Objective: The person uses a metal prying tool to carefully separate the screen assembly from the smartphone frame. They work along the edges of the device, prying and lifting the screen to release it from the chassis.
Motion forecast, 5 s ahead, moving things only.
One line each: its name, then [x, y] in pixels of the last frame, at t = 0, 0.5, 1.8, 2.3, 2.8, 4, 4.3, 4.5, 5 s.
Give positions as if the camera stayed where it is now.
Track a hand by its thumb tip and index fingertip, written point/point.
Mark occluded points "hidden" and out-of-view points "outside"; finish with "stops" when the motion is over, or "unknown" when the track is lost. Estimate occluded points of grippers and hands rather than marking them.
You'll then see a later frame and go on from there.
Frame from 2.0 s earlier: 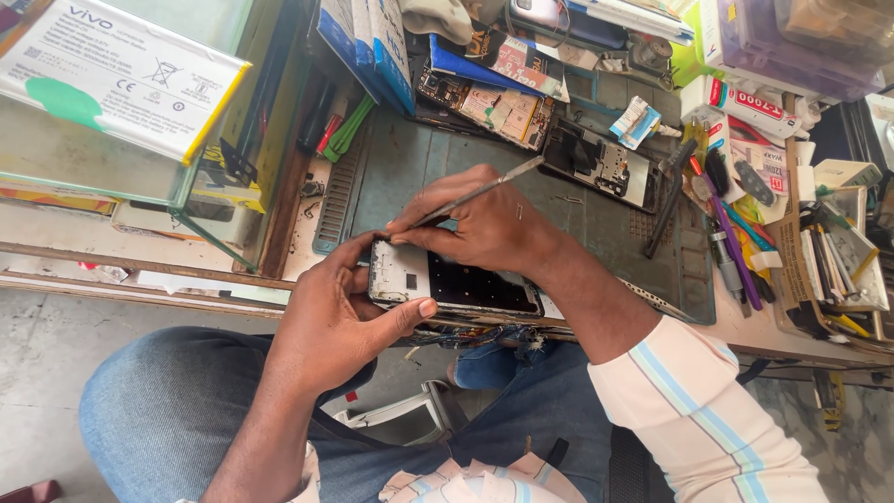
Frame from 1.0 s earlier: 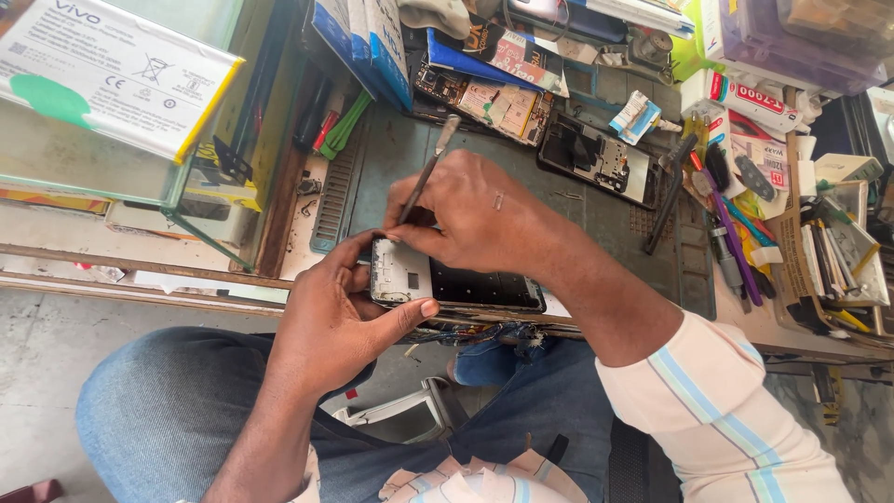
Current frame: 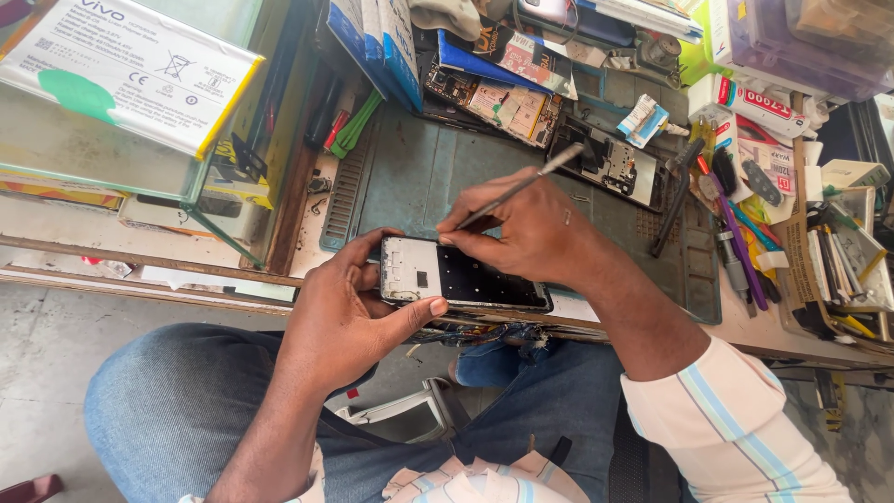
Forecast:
thin metal prying tool: [508, 193] [497, 211] [533, 256] [514, 271] [525, 266] [482, 252] [531, 256] [503, 254] [538, 245]
right hand: [449, 243]/[447, 231] [430, 244]/[423, 232] [458, 255]/[459, 240] [442, 259]/[438, 247] [451, 258]/[449, 248] [413, 253]/[411, 240] [456, 259]/[461, 248] [432, 256]/[432, 243] [471, 254]/[472, 242]

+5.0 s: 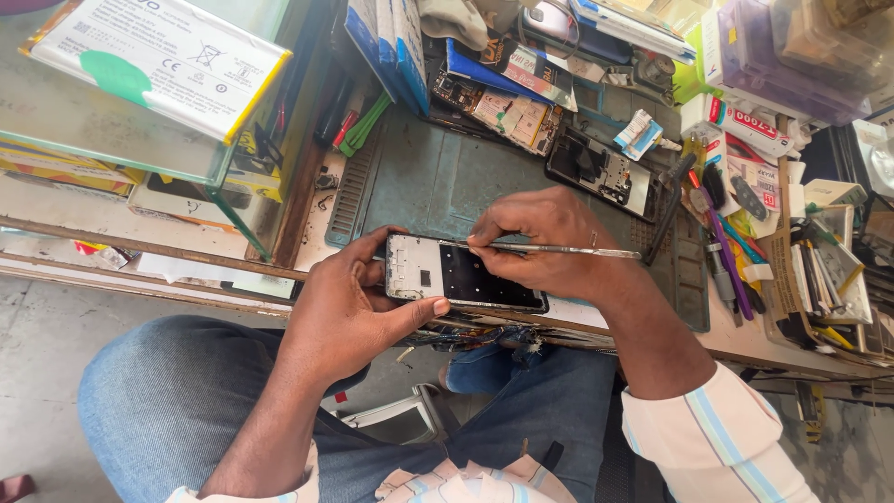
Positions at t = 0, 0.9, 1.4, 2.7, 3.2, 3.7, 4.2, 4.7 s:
smartphone frame with black and silver panel: [465, 274] [463, 278] [464, 275] [455, 347] [473, 394] [453, 368] [421, 386] [419, 395]
thin metal prying tool: [545, 249] [473, 253] [523, 270] [711, 276] [686, 292] stops
perforated metal tweezers: [653, 304] [653, 304] [653, 304] [653, 304] [653, 304] [694, 285] [646, 265] [659, 269]
left hand: [439, 311]/[382, 227] [441, 314]/[381, 231] [439, 309]/[384, 233] [419, 387]/[401, 272] [424, 402]/[432, 310] [388, 383]/[400, 287] [362, 375]/[401, 286] [365, 388]/[401, 291]
right hand: [481, 256]/[482, 244] [438, 239]/[447, 229] [461, 237]/[480, 229] [636, 233]/[630, 224] [636, 282]/[651, 263] [674, 303]/[672, 278] [628, 278]/[640, 257] [648, 272]/[645, 250]

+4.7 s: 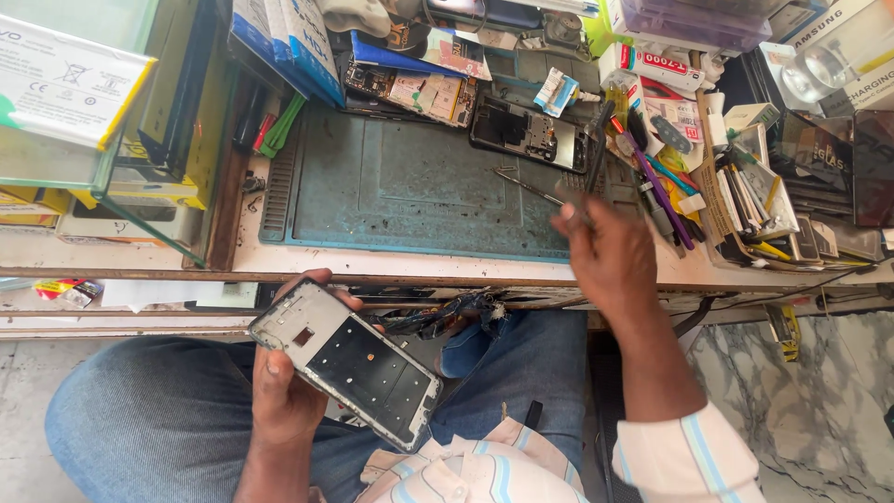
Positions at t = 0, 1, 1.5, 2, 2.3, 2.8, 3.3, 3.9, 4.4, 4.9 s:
smartphone frame with black and silver panel: [346, 363] [334, 381] [290, 392] [285, 395] [286, 394] [295, 392] [366, 369] [364, 376] [340, 382] [342, 385]
perforated metal tweezers: [576, 210] [428, 245] [432, 177] [368, 226] [370, 237] [446, 309] [552, 283] [490, 242] [411, 299] [394, 227]
left hand: [276, 359]/[323, 274] [263, 375]/[317, 283] [199, 410]/[271, 288] [188, 413]/[265, 289] [192, 410]/[267, 291] [205, 402]/[275, 289] [286, 356]/[343, 276] [298, 355]/[348, 280] [266, 366]/[326, 283] [266, 364]/[327, 282]
right hand: [566, 215]/[563, 195] [421, 257]/[387, 222] [409, 192]/[379, 181] [359, 245]/[315, 232] [387, 241]/[338, 230] [456, 303]/[408, 304] [547, 270]/[505, 282] [463, 257]/[467, 250] [398, 312]/[403, 302] [375, 247]/[378, 235]

